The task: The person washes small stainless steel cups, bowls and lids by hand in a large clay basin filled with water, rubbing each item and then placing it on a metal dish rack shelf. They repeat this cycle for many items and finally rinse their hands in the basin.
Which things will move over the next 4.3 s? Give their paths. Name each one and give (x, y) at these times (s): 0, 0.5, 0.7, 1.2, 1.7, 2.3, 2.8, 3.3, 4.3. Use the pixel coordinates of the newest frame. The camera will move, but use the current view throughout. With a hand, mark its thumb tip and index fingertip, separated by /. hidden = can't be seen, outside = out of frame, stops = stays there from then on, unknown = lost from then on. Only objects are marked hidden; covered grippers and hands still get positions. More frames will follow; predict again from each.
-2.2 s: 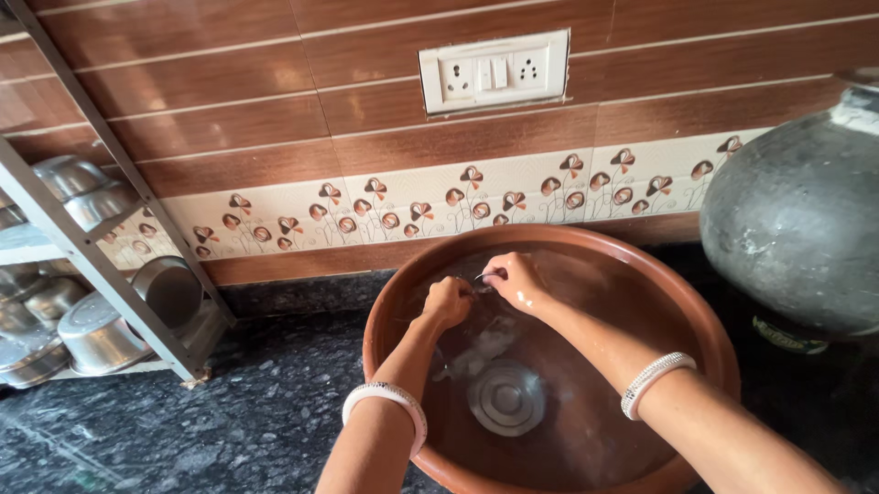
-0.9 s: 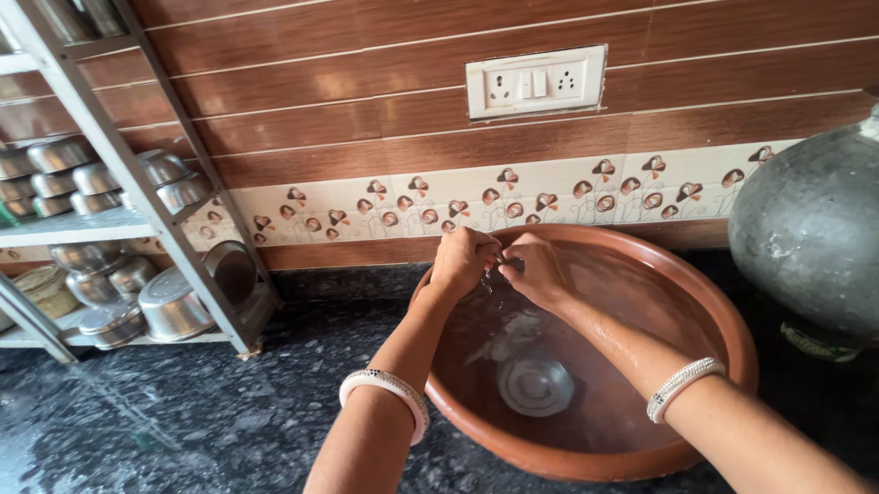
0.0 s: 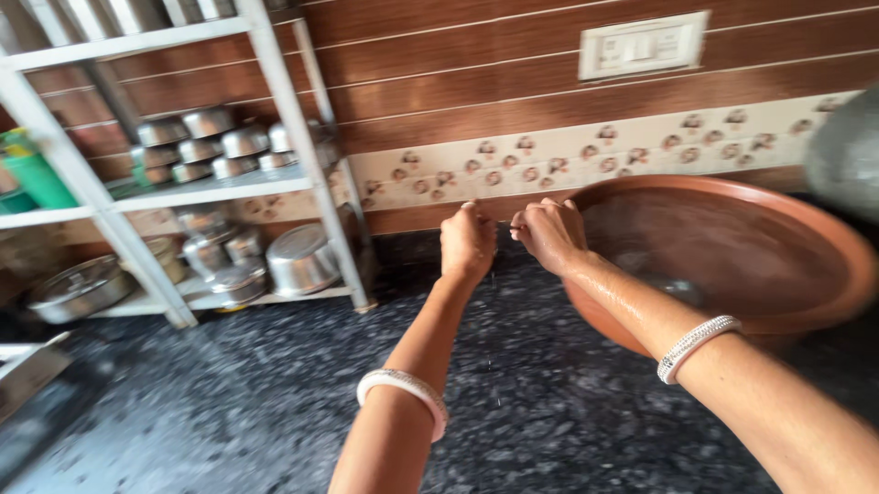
small steel spoon: (503, 225) (313, 270) (265, 263) (122, 223) outside outside hidden hidden hidden
left hand: (488, 221)/(484, 219) (287, 276)/(282, 280) (256, 278)/(256, 279) (149, 235)/(149, 244) outside outside outside (1, 168)/outside (82, 188)/(74, 183)
right hand: (520, 231)/(519, 230) (336, 256)/(332, 252) (270, 239)/(270, 238) (115, 218)/(105, 209) outside outside outside outside (83, 186)/(74, 183)

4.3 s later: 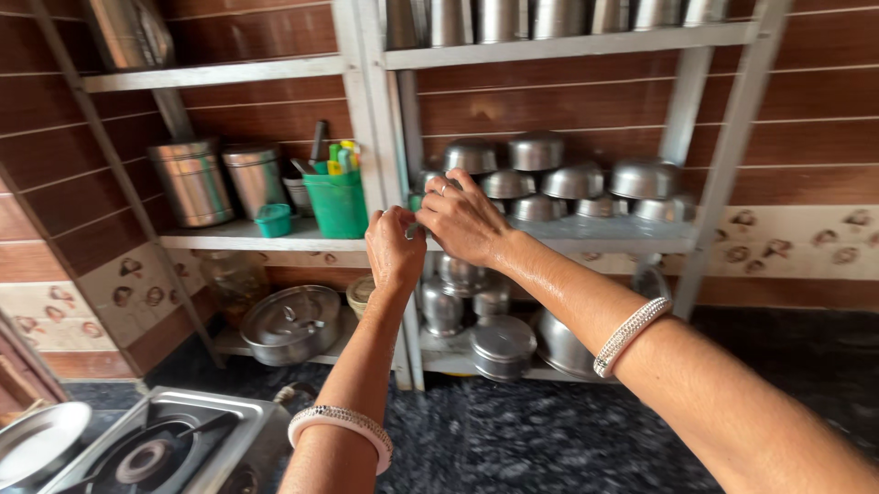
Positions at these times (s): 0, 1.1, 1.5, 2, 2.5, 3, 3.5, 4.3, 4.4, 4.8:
left hand: (418, 226)/(410, 218) outside outside outside outside outside outside outside outside outside
right hand: (437, 225)/(428, 220) outside outside outside outside outside outside outside outside outside

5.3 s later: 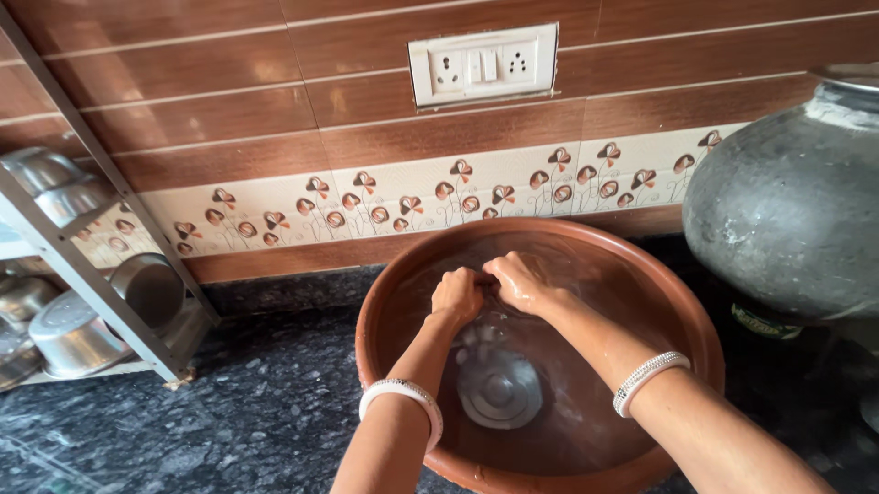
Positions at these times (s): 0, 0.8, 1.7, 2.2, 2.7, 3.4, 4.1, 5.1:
small steel spoon: (485, 280) (458, 236) (439, 235) (436, 244) (425, 249) (356, 266) (54, 412) outside
left hand: (478, 287)/(489, 280) (454, 233)/(453, 239) (432, 217)/(426, 214) (434, 226)/(426, 230) (419, 235)/(406, 227) (346, 247)/(342, 252) (32, 388)/(48, 369) outside
right hand: (504, 281)/(488, 275) (465, 225)/(464, 217) (437, 246)/(445, 259) (440, 258)/(442, 283) (432, 266)/(439, 291) (361, 279)/(380, 293) (24, 407)/(18, 391) outside

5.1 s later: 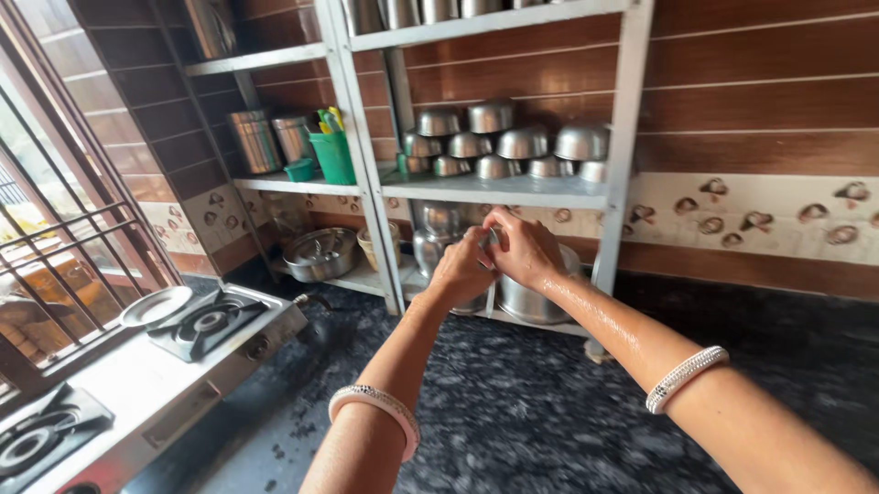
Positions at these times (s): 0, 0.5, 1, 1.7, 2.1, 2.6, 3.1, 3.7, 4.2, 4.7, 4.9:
small steel spoon: (490, 247) (425, 207) (354, 156) (266, 101) (281, 108) (291, 121) hidden hidden hidden hidden hidden
left hand: (497, 273)/(487, 233) (422, 227)/(420, 213) (355, 175)/(350, 157) (266, 105)/(258, 88) (274, 114)/(277, 102) (289, 134)/(292, 128) (286, 135)/(288, 132) (325, 156)/(323, 150) (415, 187)/(413, 176) (508, 204)/(509, 194) (555, 212)/(555, 201)
right hand: (493, 244)/(490, 228) (418, 215)/(418, 204) (342, 164)/(340, 147) (253, 102)/(247, 78) (269, 110)/(262, 90) (295, 130)/(287, 116) (306, 137)/(290, 122) (332, 156)/(316, 133) (417, 183)/(414, 165) (511, 207)/(515, 188) (560, 214)/(562, 189)

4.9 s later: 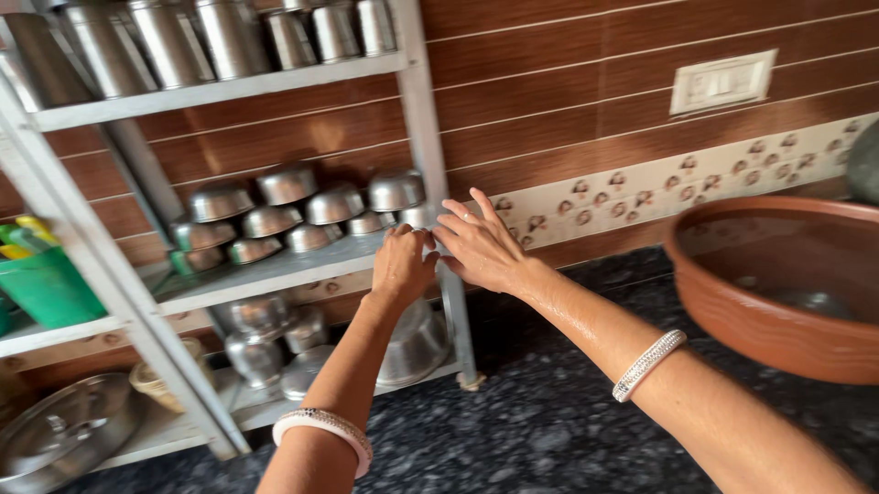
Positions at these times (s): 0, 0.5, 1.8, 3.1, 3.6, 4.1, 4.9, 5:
left hand: (434, 258)/(430, 247) (572, 246)/(562, 245) (741, 252)/(724, 246) (695, 277)/(687, 271) (689, 280)/(682, 278) (692, 292)/(684, 288) (714, 297)/(692, 294) (706, 289)/(688, 282)
right hand: (447, 261)/(441, 235) (596, 257)/(593, 244) (769, 255)/(766, 254) (700, 277)/(695, 278) (701, 290)/(689, 292) (690, 290)/(681, 282) (715, 278)/(693, 275) (715, 274)/(691, 269)

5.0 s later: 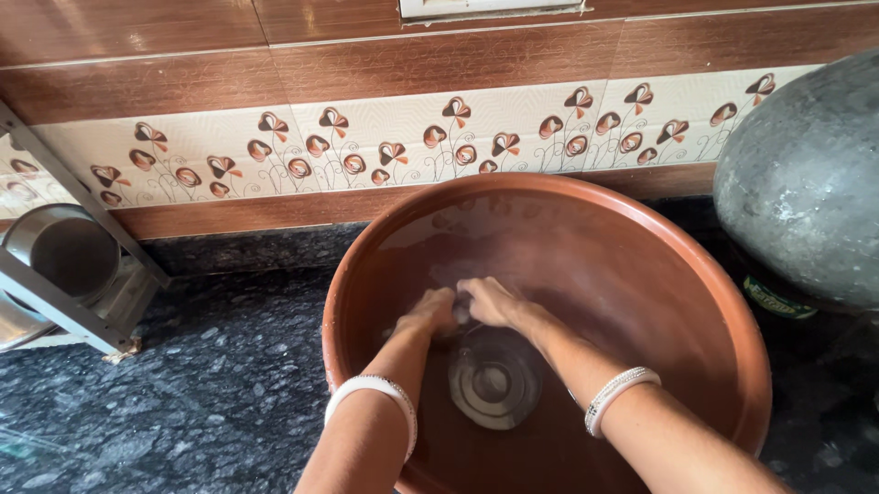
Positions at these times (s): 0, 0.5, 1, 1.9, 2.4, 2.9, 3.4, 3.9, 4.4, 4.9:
small steel spoon: (463, 310) (465, 257) (456, 247) (451, 231) (448, 220) (452, 210) (443, 219) (341, 241) (32, 394) outside
left hand: (459, 321)/(454, 301) (453, 272)/(459, 255) (460, 254)/(453, 250) (440, 227)/(444, 223) (452, 227)/(443, 224) (455, 214)/(443, 206) (433, 198)/(434, 183) (346, 271)/(339, 255) (51, 415)/(58, 398) outside
right hand: (477, 304)/(457, 286) (469, 259)/(468, 256) (462, 238)/(460, 237) (450, 227)/(437, 219) (460, 210)/(446, 208) (464, 180)/(451, 169) (438, 192)/(428, 167) (321, 246)/(297, 226) (19, 412)/outside outside

